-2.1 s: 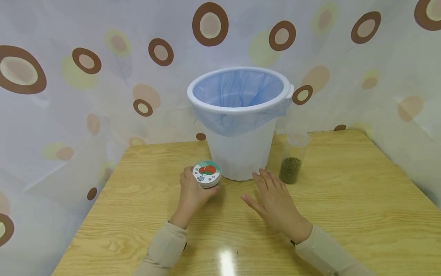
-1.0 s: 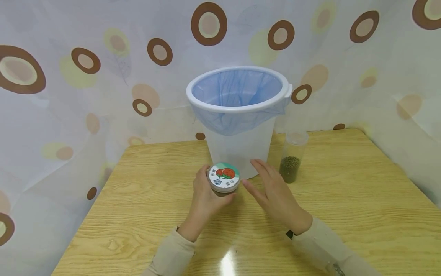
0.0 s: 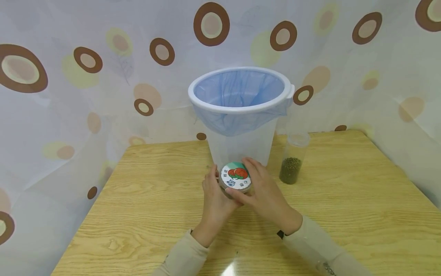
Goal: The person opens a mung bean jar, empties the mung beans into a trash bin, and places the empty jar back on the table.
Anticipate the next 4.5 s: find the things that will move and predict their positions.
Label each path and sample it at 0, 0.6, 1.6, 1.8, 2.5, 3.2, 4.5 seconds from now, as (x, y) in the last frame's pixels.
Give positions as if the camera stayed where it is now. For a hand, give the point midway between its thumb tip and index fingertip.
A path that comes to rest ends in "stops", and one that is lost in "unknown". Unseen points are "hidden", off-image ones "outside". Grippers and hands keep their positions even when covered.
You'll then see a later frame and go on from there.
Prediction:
left hand: (237, 179) (242, 181) (246, 180) (246, 181) (247, 184) (247, 178) (246, 177)

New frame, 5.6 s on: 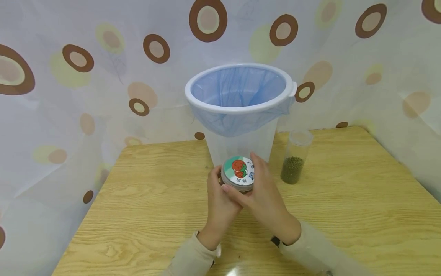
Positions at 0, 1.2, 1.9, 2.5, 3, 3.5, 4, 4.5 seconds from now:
short wide clear jar of mung beans: (236, 182) (237, 183) (238, 181) (243, 183) (243, 186) (244, 185) (241, 178) (241, 178)
round jar lid with tomato label: (240, 171) (242, 171) (243, 168) (248, 171) (248, 173) (249, 172) (245, 166) (245, 166)
left hand: (243, 177) (246, 178) (245, 174) (249, 178) (251, 180) (252, 179) (248, 172) (247, 171)
right hand: (242, 168) (244, 167) (246, 165) (251, 167) (250, 170) (252, 169) (249, 164) (247, 163)

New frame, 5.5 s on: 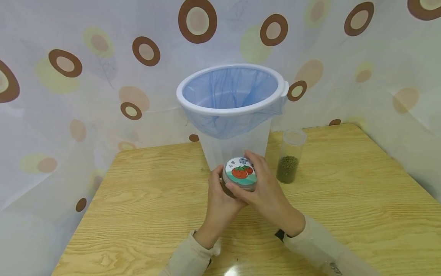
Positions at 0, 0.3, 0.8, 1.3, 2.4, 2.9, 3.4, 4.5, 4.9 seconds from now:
short wide clear jar of mung beans: (236, 182) (237, 185) (237, 187) (237, 185) (237, 188) stops
round jar lid with tomato label: (241, 171) (242, 173) (244, 177) (243, 174) (245, 177) (246, 180) (249, 182) (252, 177) (257, 166)
left hand: (245, 178) (245, 180) (246, 182) (246, 179) (245, 183) (246, 185) stops
right hand: (242, 167) (242, 169) (243, 173) (242, 171) (243, 175) (244, 177) (245, 181) (249, 174) (254, 162)

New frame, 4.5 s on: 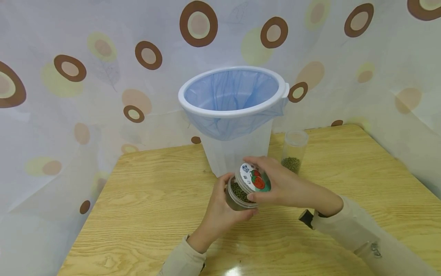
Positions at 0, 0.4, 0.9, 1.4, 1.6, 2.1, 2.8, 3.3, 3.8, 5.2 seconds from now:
short wide clear jar of mung beans: (240, 194) (240, 191) (236, 187) (230, 183) (226, 181) (219, 176) (215, 175) (213, 175) (211, 174) (208, 174)
round jar lid with tomato label: (254, 178) (259, 167) (261, 161) (263, 170) (261, 173) (250, 187) (235, 199) (231, 198) (225, 198) (219, 205)
left hand: (250, 188) (248, 188) (243, 186) (236, 182) (232, 179) (226, 175) (221, 173) (219, 173) (217, 173) (214, 173)
right hand: (250, 175) (255, 163) (261, 158) (264, 164) (263, 166) (253, 181) (238, 193) (234, 193) (227, 193) (225, 196)

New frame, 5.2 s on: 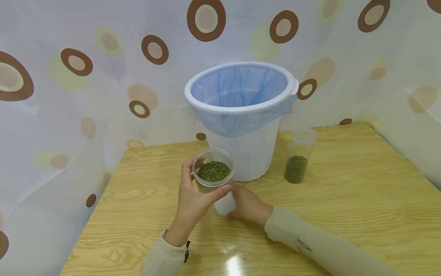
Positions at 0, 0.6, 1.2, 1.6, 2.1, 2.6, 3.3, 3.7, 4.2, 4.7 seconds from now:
short wide clear jar of mung beans: (213, 171) (203, 167) (191, 151) (181, 132) (173, 123) (172, 126) (167, 120) (166, 95) (176, 62) (195, 57)
left hand: (220, 170) (211, 165) (199, 146) (190, 126) (183, 117) (181, 118) (176, 114) (175, 87) (187, 56) (207, 57)
right hand: (230, 194) (234, 199) (247, 195) (269, 157) (309, 92) (294, 77) stops

